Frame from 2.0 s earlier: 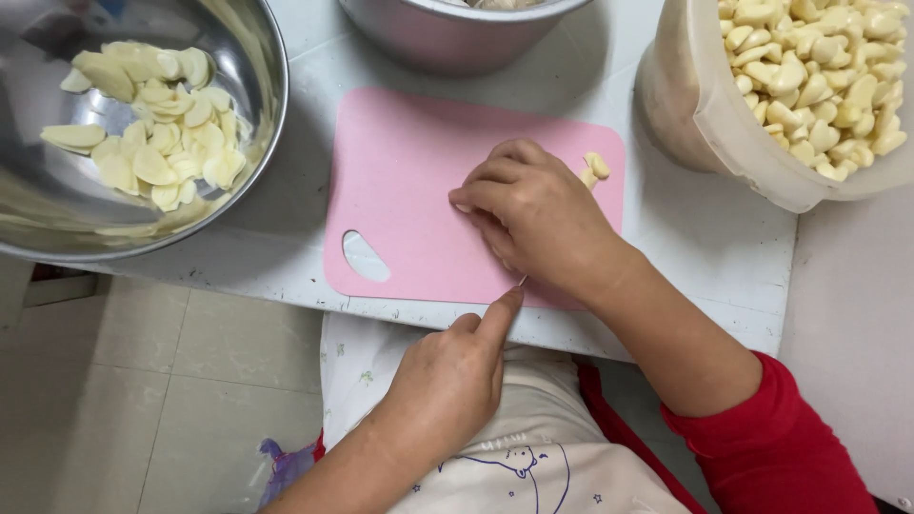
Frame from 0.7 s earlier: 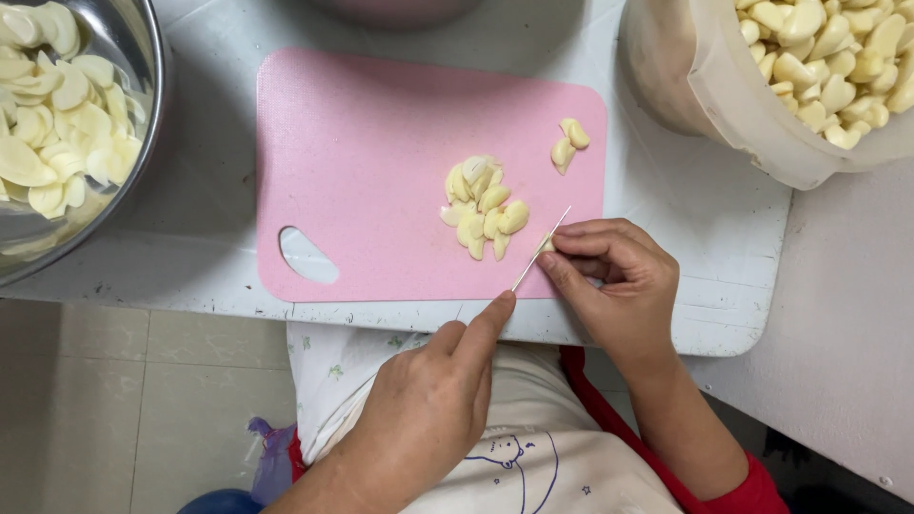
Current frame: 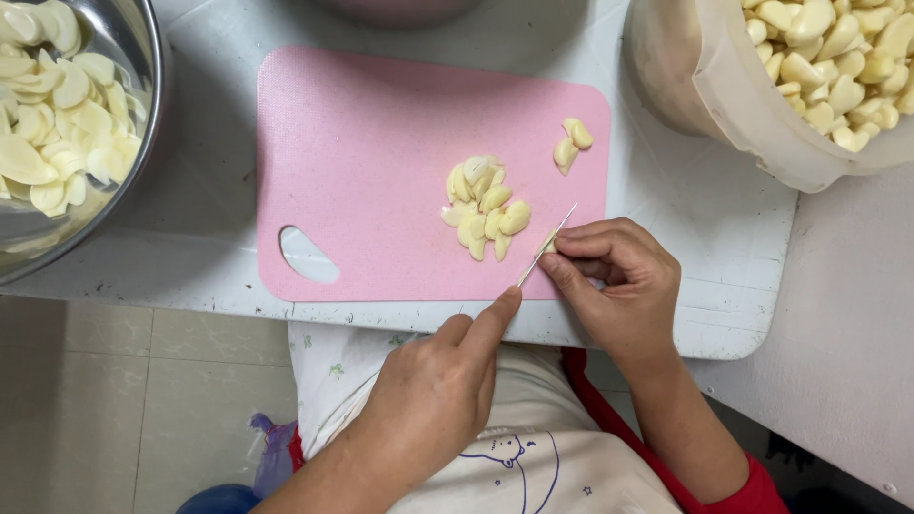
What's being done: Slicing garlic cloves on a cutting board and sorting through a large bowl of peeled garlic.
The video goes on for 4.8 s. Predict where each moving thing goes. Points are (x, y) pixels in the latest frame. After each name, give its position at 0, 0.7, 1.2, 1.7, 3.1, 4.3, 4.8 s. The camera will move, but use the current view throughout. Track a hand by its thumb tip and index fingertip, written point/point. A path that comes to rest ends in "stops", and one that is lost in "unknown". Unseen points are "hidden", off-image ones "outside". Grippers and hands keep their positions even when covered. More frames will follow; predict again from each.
small paring knife: (531, 268) (529, 266) (529, 272) (525, 279) (517, 282) (528, 276) (540, 257)
left hand: (482, 355)/(510, 290) (486, 349)/(509, 287) (482, 361)/(509, 296) (477, 370)/(504, 304) (471, 377)/(497, 304) (482, 365)/(509, 299) (493, 347)/(519, 279)

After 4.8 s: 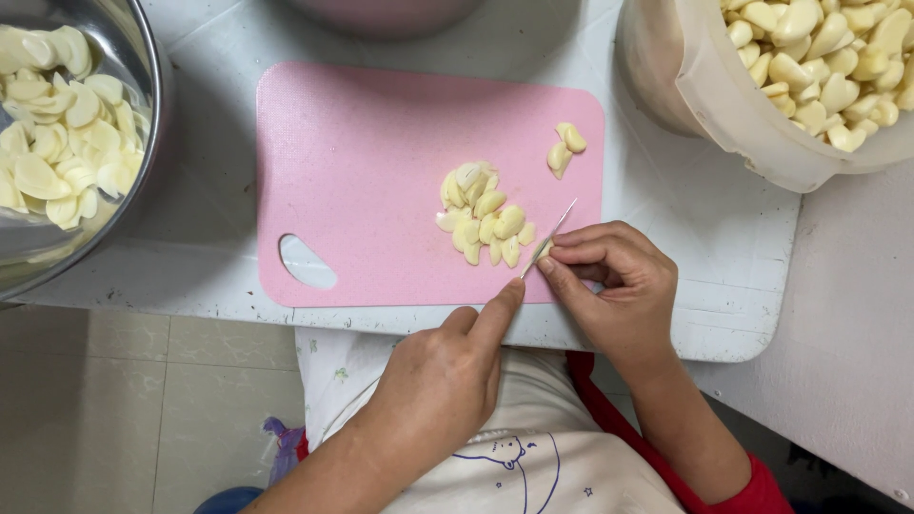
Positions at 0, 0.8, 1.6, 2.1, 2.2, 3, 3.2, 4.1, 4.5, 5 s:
small paring knife: (534, 260) (526, 278) (530, 272) (540, 256) (537, 260) (524, 271) (529, 277) (531, 270) (538, 256) (525, 267)
left hand: (489, 350)/(514, 282) (480, 371)/(505, 302) (487, 362)/(510, 293) (490, 343)/(522, 277) (483, 348)/(520, 282) (478, 362)/(504, 290) (480, 370)/(508, 300) (485, 358)/(513, 291) (490, 344)/(520, 277) (481, 356)/(506, 288)

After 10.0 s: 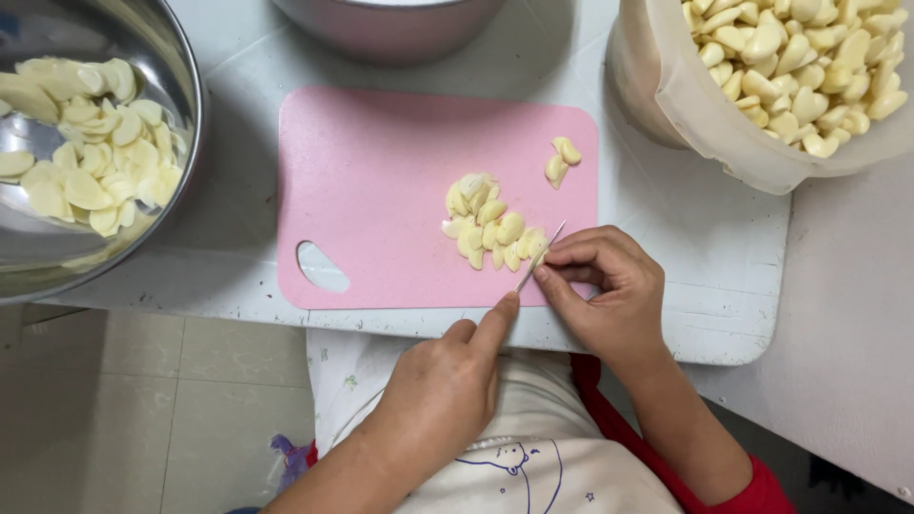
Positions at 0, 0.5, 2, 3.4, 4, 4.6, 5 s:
small paring knife: (526, 277) (515, 268) (409, 270) (396, 230) (367, 219) (367, 209) (360, 210)
pile of garlic slices: (487, 223) (487, 223) (477, 226) (463, 241) stops
left hand: (486, 362)/(508, 295) (481, 340)/(497, 295) (394, 318)/(392, 267) (373, 296)/(372, 243) (344, 278)/(340, 232) (352, 264)/(342, 220) (350, 265)/(338, 221)
right hand: (537, 266)/(550, 261) (579, 205)/(576, 197) (540, 126)/(539, 96) (590, 406)/(558, 353) (579, 377)/(548, 340) unknown

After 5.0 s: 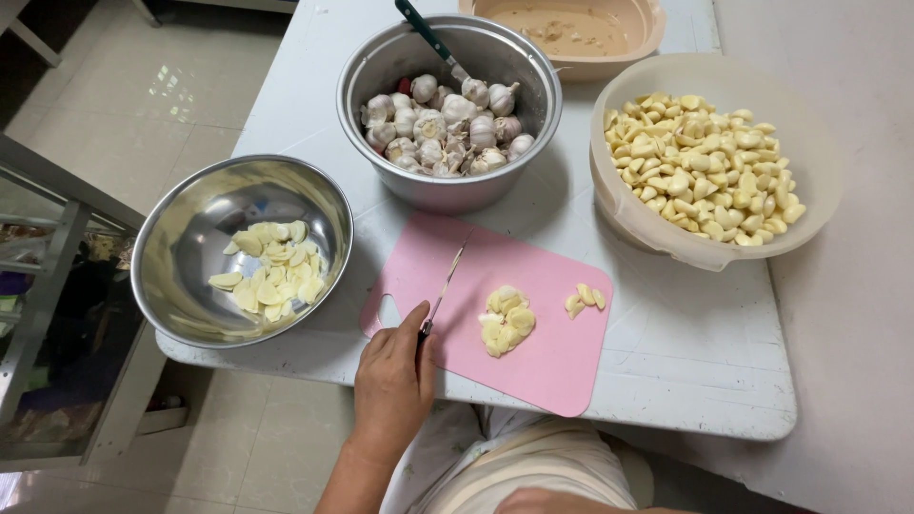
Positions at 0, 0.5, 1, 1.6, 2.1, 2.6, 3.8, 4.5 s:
small paring knife: (438, 300) (448, 305) (448, 308) (461, 310) (460, 322) (457, 348) (299, 252) (221, 279)
pink cutting board: (488, 311) (488, 311) (492, 313) (496, 340) (514, 358) (524, 351) (350, 208) (398, 187)
pile of garlic slices: (506, 320) (506, 320) (506, 320) (509, 350) (519, 368) (539, 377) (280, 232) (263, 268)
small bunch of peeled garlic pieces: (584, 300) (584, 300) (584, 300) (593, 341) (610, 365) (652, 354) (419, 218) (472, 206)
left hand: (430, 339)/(424, 307) (432, 349)/(430, 319) (432, 352)/(432, 322) (442, 351)/(438, 320) (442, 368)/(438, 333) (427, 402)/(423, 356) (294, 303)/(293, 277) (223, 323)/(213, 305)

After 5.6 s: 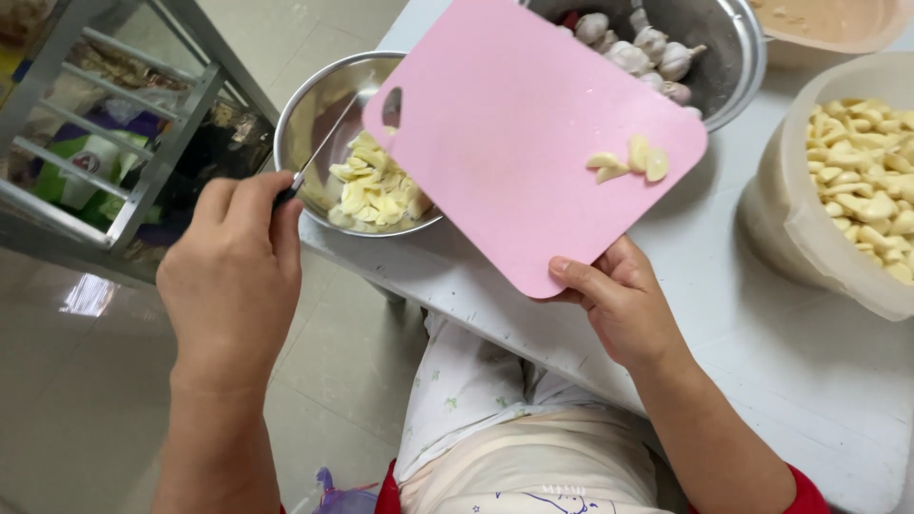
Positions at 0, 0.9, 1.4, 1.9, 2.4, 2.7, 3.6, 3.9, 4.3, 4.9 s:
small paring knife: (311, 158) outside outside (693, 304) (597, 261) (661, 256) (702, 244) stops
pink cutting board: (531, 137) (808, 114) (774, 152) (617, 350) (618, 284) stops
translucent plastic bowl of peeled garlic: (868, 188) (868, 188) (868, 188) (868, 188) (868, 188) (868, 188) (872, 206) (848, 207) (903, 206) (891, 196)
small bunch of peeled garlic pieces: (630, 161) outside hidden hidden hidden hidden hidden hidden hidden hidden
left hand: (296, 206)/(289, 189) (862, 136)/(837, 149) (903, 87)/(881, 111) (635, 297)/(657, 283) (551, 271)/(569, 257) (641, 261)/(665, 242) (864, 136)/(858, 122) (808, 135)/(811, 119) (891, 133)/(902, 142) (780, 127)/(814, 79)
right hand: (557, 262)/(556, 231) (890, 301)/(877, 263) (893, 323)/(854, 277) (721, 444)/(681, 415) (729, 379)/(744, 333) outside outside outside outside outside

